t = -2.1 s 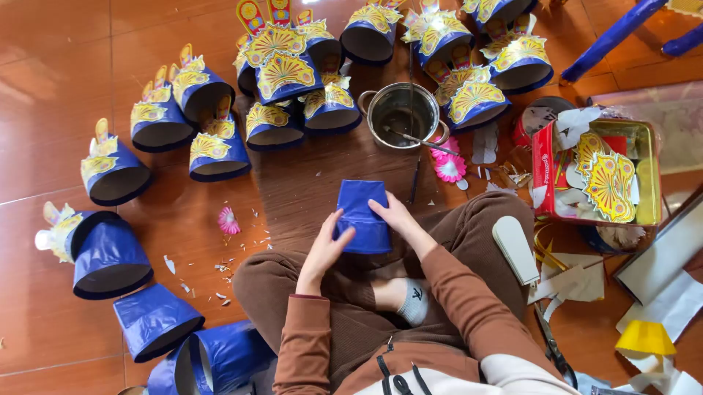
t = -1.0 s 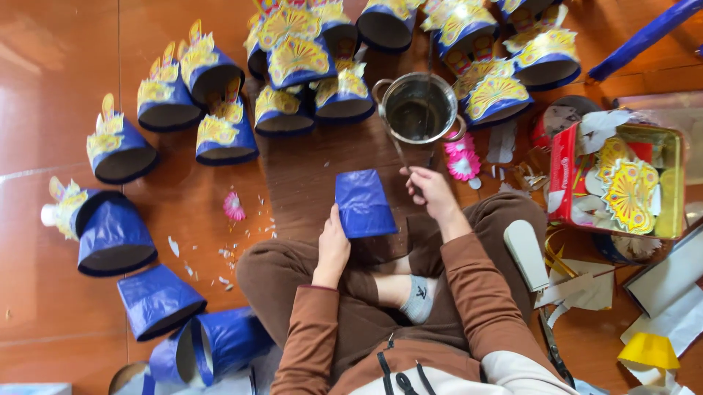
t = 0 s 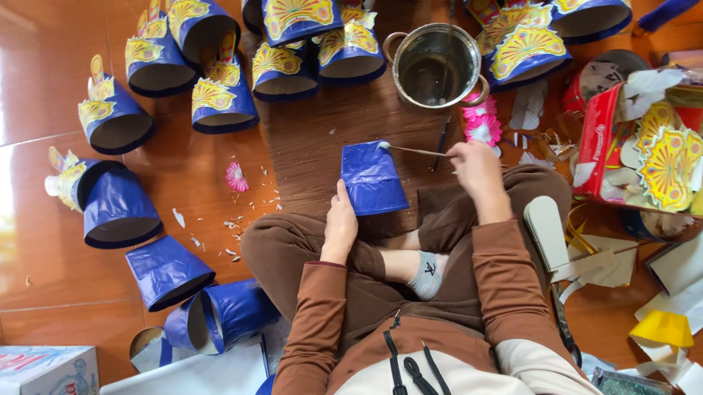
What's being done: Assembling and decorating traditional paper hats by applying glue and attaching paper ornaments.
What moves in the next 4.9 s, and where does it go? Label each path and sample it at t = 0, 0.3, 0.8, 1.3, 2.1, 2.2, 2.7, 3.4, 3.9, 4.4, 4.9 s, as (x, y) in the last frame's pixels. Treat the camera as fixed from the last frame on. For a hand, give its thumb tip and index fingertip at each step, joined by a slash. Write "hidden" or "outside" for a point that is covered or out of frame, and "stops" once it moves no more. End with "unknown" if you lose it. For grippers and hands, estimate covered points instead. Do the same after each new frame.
blue paper hat: (372, 179) (373, 178) (373, 178) (372, 180) (386, 197) stops
glue brush stick: (418, 151) (417, 154) (401, 154) (423, 163) (446, 99) stops
white-backed rounded paper tabs: (547, 233) (547, 233) (547, 233) (547, 233) (539, 228) (542, 224) (535, 225) (536, 220) (424, 238) (424, 240) (421, 249)
left hand: (343, 213)/(338, 182) (343, 213)/(338, 182) (343, 214)/(337, 182) (342, 215)/(336, 184) (359, 235)/(354, 196) (368, 243)/(356, 199) (374, 240)/(354, 199) (371, 233)/(363, 203) (436, 263)/(422, 220) (432, 260)/(419, 222) (413, 244)/(415, 220)
right hand: (453, 161)/(449, 156) (452, 164)/(449, 159) (435, 165)/(433, 162) (459, 170)/(454, 168) (539, 208)/(558, 200) (533, 236)/(565, 222) (532, 240)/(562, 222) (535, 236)/(569, 218) (428, 271)/(427, 237) (427, 264)/(425, 239) (428, 260)/(427, 235)

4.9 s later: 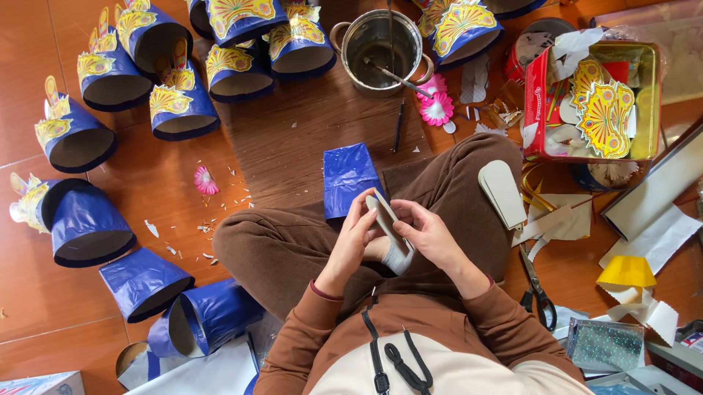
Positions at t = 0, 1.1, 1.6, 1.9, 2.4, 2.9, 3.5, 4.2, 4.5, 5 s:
white-backed rounded paper tabs: (390, 221) (465, 207) (476, 206) stops
red and yellow paper tab: hidden (373, 227) (348, 175) (332, 148) (305, 140) (319, 140) (317, 141) (317, 142) (319, 136) (326, 137)
red and yellow paper tab: hidden (383, 227) (359, 178) (344, 152) (361, 132) (351, 139) (344, 142) (344, 142) (343, 133) (351, 133)
left hand: (374, 209)/(375, 188) (369, 210)/(366, 194) (360, 187)/(333, 158) (326, 155)/(328, 154) (302, 144)/(301, 145) (319, 143)/(316, 143) (315, 142)/(313, 140) (326, 146)/(314, 141) (316, 136)/(306, 139) (292, 145)/(285, 137)
right hand: (390, 223)/(389, 202) (458, 222)/(470, 198) (367, 191)/(366, 190) (334, 154)/(337, 148) (353, 131)/(354, 133) (340, 136)/(344, 128) (341, 137)/(345, 131) (340, 137)/(346, 127) (352, 131)/(357, 115) (576, 117)/(605, 105)

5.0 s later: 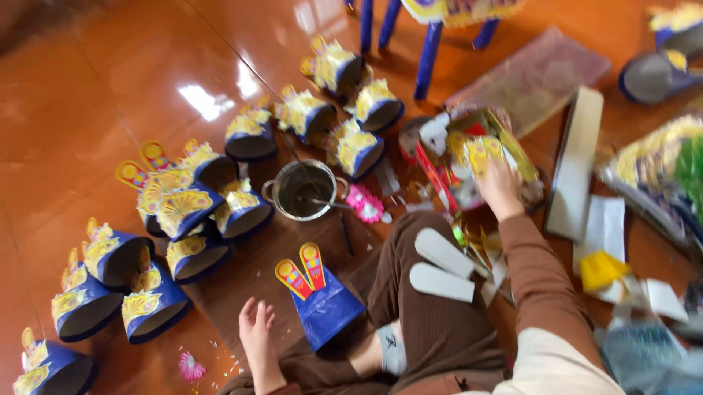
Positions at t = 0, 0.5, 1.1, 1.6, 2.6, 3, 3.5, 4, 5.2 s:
glue brush stick: (327, 203) (327, 203) (327, 203) (327, 203) (311, 201) (309, 226) (292, 291) (307, 311) (311, 278)
yellow fan-shaped paper ornament: (483, 156) (484, 160) (392, 220) (309, 273) (267, 303) (267, 305) (262, 306) (249, 315) (263, 306)
left hand: (261, 304)/(253, 299) (263, 314)/(259, 307) (268, 307)/(265, 301) (273, 325)/(268, 308) (263, 307)/(256, 297) (266, 308)/(258, 297) (262, 308)/(245, 297) (246, 319)/(230, 310) (261, 314)/(250, 301)
right hand: (475, 178)/(488, 161) (492, 181)/(492, 179) (436, 169)/(439, 167) (327, 279)/(322, 273) (335, 216)/(328, 208) (331, 243)/(327, 241) (322, 289)/(315, 288) (332, 309)/(326, 307) (333, 291)/(328, 286)

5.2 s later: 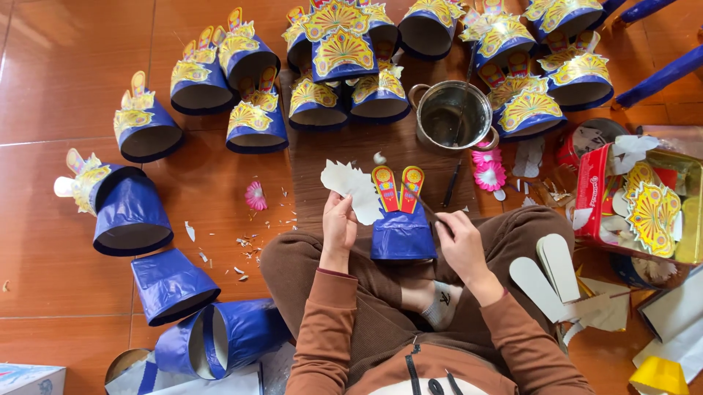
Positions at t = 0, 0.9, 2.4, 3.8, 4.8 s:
glue brush stick: (415, 196) (465, 143) stops
yellow fan-shaped paper ornament: (353, 190) (393, 207) (393, 204) (394, 202) (402, 207)
left hand: (348, 195)/(343, 178) (387, 211)/(388, 184) (376, 207)/(367, 209) (363, 212)/(373, 212) (371, 192)/(369, 197)
right hand: (438, 222)/(435, 215) (394, 204)/(392, 204) (411, 205)/(416, 207) (411, 211)/(410, 187) (652, 226)/(650, 224)

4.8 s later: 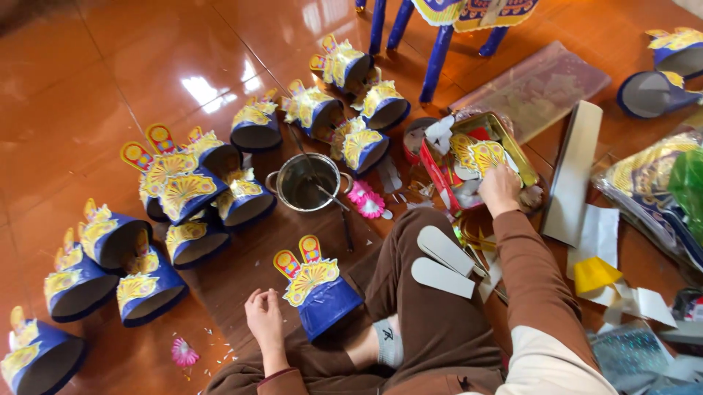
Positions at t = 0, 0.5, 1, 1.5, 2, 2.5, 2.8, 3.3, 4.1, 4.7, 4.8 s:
glue brush stick: (332, 197) (332, 197) (332, 197) (314, 197) (306, 224) (289, 248) (282, 294) (271, 294) (282, 307) (304, 208) (313, 212)
yellow fan-shaped paper ornament: (489, 158) (486, 159) (367, 201) (261, 298) (265, 300) (265, 298) (272, 301) (266, 303) (234, 307) (259, 298) (266, 301)
left hand: (271, 291)/(275, 295) (273, 292)/(277, 297) (279, 288)/(279, 283) (257, 292)/(256, 289) (258, 295)/(255, 290) (261, 300)/(253, 289) (265, 301)/(248, 287) (257, 306)/(234, 289) (227, 315)/(229, 309) (253, 305)/(251, 298) (261, 307)/(257, 294)
right hand: (490, 179)/(490, 178) (494, 177)/(490, 174) (375, 221)/(374, 213) (311, 210)/(313, 208) (318, 251)/(315, 237) (320, 261)/(311, 264) (314, 292)/(301, 289) (308, 286)/(296, 285) (328, 307)/(316, 303) (351, 215)/(349, 207) (349, 207)/(349, 200)

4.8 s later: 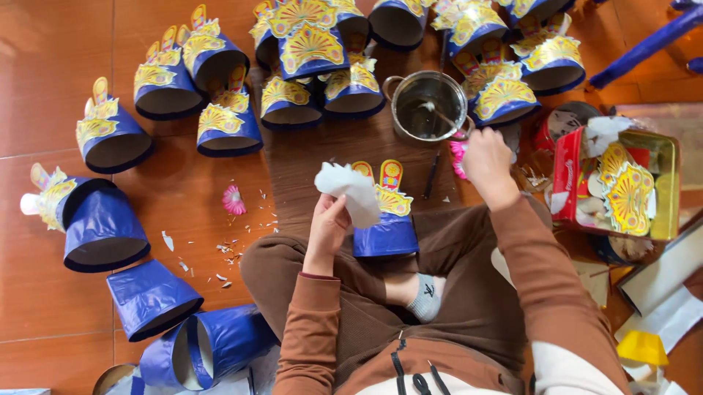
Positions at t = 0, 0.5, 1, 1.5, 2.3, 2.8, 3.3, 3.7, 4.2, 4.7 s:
blue paper hat: (384, 229) (384, 229) (381, 226) (382, 223) (371, 207) (385, 205) (384, 210) (375, 207) (394, 205) (405, 213)
yellow fan-shaped paper ornament: (348, 193) (397, 284) (385, 230) (388, 232) (373, 215) (387, 218) (389, 224) (384, 216) (409, 218) (409, 218)
left hand: (343, 195)/(342, 181) (389, 268)/(405, 255) (371, 241)/(376, 243) (365, 225)/(366, 230) (349, 215)/(351, 213) (354, 218)/(361, 213) (357, 222)/(360, 218) (352, 221)/(363, 218) (372, 226)/(389, 228) (376, 191)/(392, 173)
right hand: (472, 148)/(475, 142) (405, 249)/(402, 248) (407, 236)/(412, 236) (408, 238)/(412, 236) (420, 225)/(423, 236) (411, 217)/(408, 212) (416, 213)/(409, 209) (411, 209)/(394, 207) (412, 209)/(397, 211) (411, 224)/(393, 227)

